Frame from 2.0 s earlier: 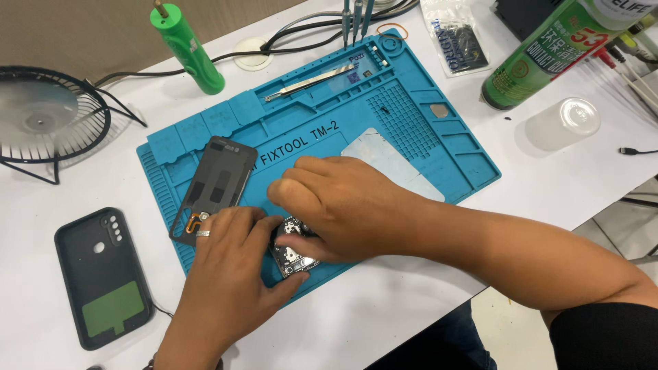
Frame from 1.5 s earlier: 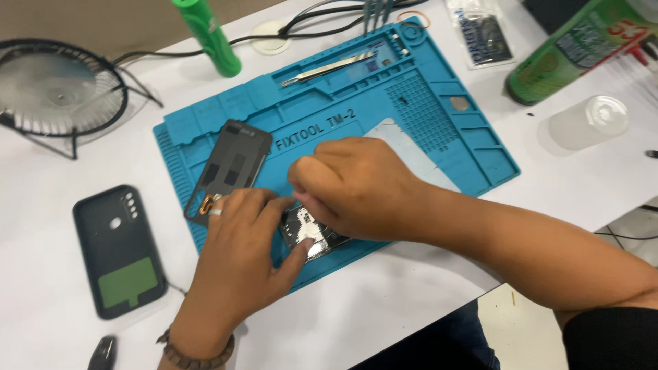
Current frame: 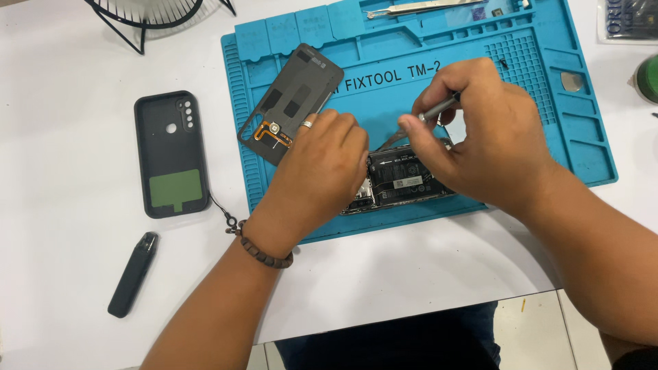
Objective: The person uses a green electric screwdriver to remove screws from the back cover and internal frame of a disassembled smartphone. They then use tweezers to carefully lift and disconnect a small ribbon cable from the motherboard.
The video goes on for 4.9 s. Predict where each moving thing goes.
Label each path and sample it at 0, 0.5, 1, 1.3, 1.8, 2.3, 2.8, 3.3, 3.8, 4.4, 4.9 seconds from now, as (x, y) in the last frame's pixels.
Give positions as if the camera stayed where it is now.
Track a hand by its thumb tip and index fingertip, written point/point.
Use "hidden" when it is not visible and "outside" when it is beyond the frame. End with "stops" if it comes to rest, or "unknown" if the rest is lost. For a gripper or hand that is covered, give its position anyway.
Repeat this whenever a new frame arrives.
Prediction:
grey precision screwdriver: (419, 120) (402, 140) (399, 145) (397, 148) (393, 153) (400, 150) (406, 159) (402, 171) (384, 184) (381, 184) (417, 167)
left hand: (359, 144)/(353, 158) (339, 131)/(350, 122) (331, 127)/(340, 115) (327, 139)/(335, 135) (346, 175)/(345, 174) (359, 179)/(352, 176) (341, 131)/(339, 134) (337, 132)/(339, 132) (340, 144)/(340, 142) (341, 163)/(339, 174) (371, 207)/(368, 191)
right hand: (404, 122)/(431, 98) (385, 147)/(409, 123) (376, 171)/(376, 174) (376, 160)/(390, 152) (402, 168)/(391, 142) (377, 154)/(401, 135) (389, 162)/(409, 139) (380, 180)/(398, 156) (378, 219)/(391, 184) (404, 203)/(388, 184) (394, 167)/(425, 151)

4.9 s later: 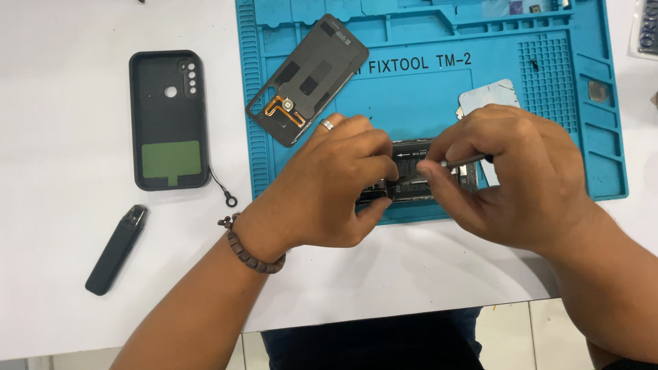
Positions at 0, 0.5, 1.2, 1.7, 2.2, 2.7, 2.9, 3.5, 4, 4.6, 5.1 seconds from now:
grey precision screwdriver: (448, 164) (435, 167) (438, 166) (489, 114) (435, 120) (419, 120) (403, 131) (395, 128) hidden hidden hidden
left hand: (386, 202)/(386, 184) (365, 185)/(374, 175) (376, 200)/(383, 183) (372, 104)/(350, 118) (370, 114)/(359, 116) (353, 134)/(358, 132) (358, 151)/(365, 145) (356, 151)/(366, 149) (365, 153)/(362, 150) (367, 152)/(371, 147) (363, 154)/(371, 144)
right hand: (422, 161)/(461, 148) (411, 168)/(441, 155) (415, 165)/(449, 145) (468, 89)/(516, 84) (413, 115)/(443, 101) (384, 118)/(430, 109) (381, 128)/(410, 121) (388, 146)/(405, 124) (377, 137)/(408, 123) (395, 139)/(409, 124) (379, 134)/(412, 128)

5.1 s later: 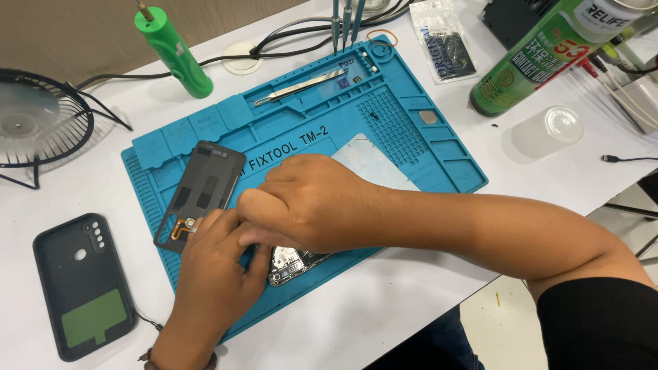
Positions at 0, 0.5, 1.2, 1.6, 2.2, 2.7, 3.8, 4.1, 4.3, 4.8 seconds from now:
grey precision screwdriver: hidden hidden (269, 209) (268, 206) (283, 206) (265, 202) hidden hidden (242, 226) hidden
left hand: (263, 240)/(268, 229) (268, 239)/(267, 228) (263, 241)/(261, 235) (264, 230)/(260, 235) (248, 208)/(247, 210) (236, 231)/(237, 233) (240, 249)/(241, 248) (249, 247)/(247, 241) (248, 248)/(246, 241) (247, 248)/(242, 242)
right hand: (243, 235)/(270, 218) (267, 220)/(264, 214) (257, 223)/(265, 201) (255, 215)/(263, 195) (268, 221)/(280, 193) (254, 215)/(265, 190) (244, 262)/(225, 264) (234, 235)/(238, 233) (240, 247)/(243, 218) (227, 239)/(250, 217)

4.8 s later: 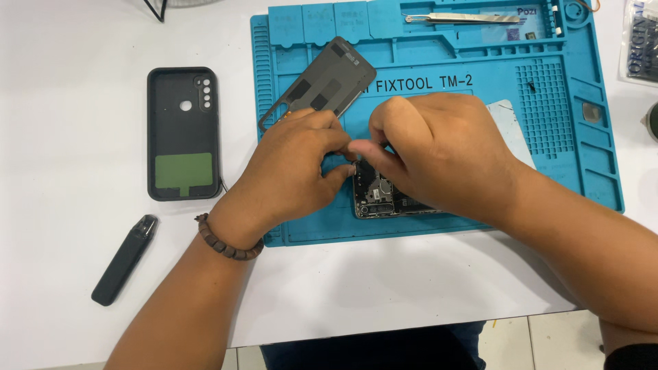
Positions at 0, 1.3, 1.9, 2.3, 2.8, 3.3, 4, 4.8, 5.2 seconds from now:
grey precision screwdriver: hidden (378, 147) (384, 141) (384, 138) (384, 137) (425, 125) (532, 109) (539, 108) (528, 112)
left hand: (351, 169)/(349, 161) (358, 170)/(352, 163) (354, 167)/(355, 157) (356, 161)/(360, 156) (354, 162)/(358, 156) (358, 164)/(354, 167) (349, 158)/(343, 169) (362, 152)/(360, 157) (380, 121)/(401, 103)
right hand: (355, 149)/(393, 135) (378, 153)/(382, 140) (384, 154)/(391, 131) (386, 154)/(391, 130) (383, 153)/(390, 128) (422, 141)/(439, 108) (516, 112)/(566, 90) (525, 112)/(562, 93) (515, 114)/(554, 98)

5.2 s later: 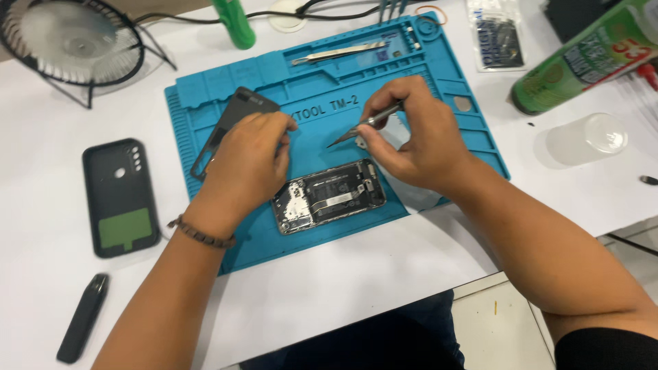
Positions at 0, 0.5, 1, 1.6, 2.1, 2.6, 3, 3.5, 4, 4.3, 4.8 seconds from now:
grey precision screwdriver: (369, 121) (299, 166) (281, 168) (267, 180) (265, 177) (264, 183) (262, 184) (263, 183) (260, 185) (258, 186) (297, 162)
left hand: (280, 150)/(291, 133) (249, 187)/(261, 176) (258, 216)/(265, 187) (269, 211)/(266, 197) (265, 211)/(264, 198) (263, 211)/(264, 197) (262, 212)/(266, 198) (267, 210)/(261, 203) (270, 207)/(263, 198) (266, 204)/(264, 200) (273, 196)/(266, 198)
right hand: (363, 125)/(380, 108) (297, 173)/(293, 156) (283, 173)/(274, 157) (262, 201)/(269, 166) (263, 195)/(264, 170) (254, 198)/(266, 174) (256, 198)/(267, 176) (245, 196)/(268, 175) (260, 186)/(265, 181) (242, 202)/(266, 178) (266, 189)/(267, 175)

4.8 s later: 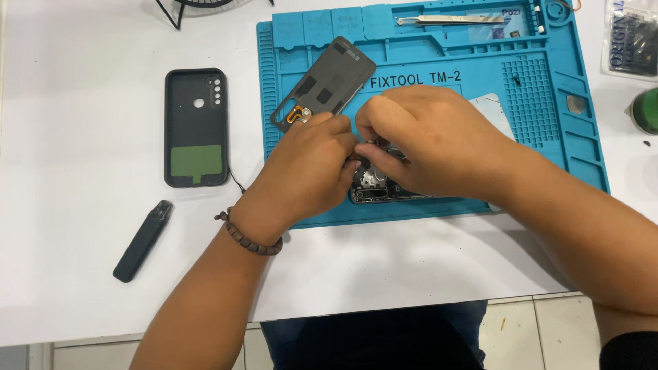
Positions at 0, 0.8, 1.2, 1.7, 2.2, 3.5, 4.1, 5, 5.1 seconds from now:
grey precision screwdriver: (412, 125) (475, 100) (478, 102) (471, 106) (471, 108) (402, 146) (389, 157) hidden hidden
left hand: (357, 159)/(348, 160) (354, 163)/(347, 162) (349, 159)/(346, 166) (343, 160)/(338, 166) (340, 160)/(333, 166) (353, 195)/(363, 156) (357, 198)/(370, 168) (354, 186)/(362, 168) (353, 184)/(364, 171)
right hand: (365, 148)/(377, 133) (474, 92)/(502, 78) (472, 100)/(494, 81) (464, 106)/(485, 86) (461, 110)/(482, 90) (384, 153)/(401, 132) (381, 167)/(385, 152) (354, 169)/(375, 159) (362, 168)/(380, 162)

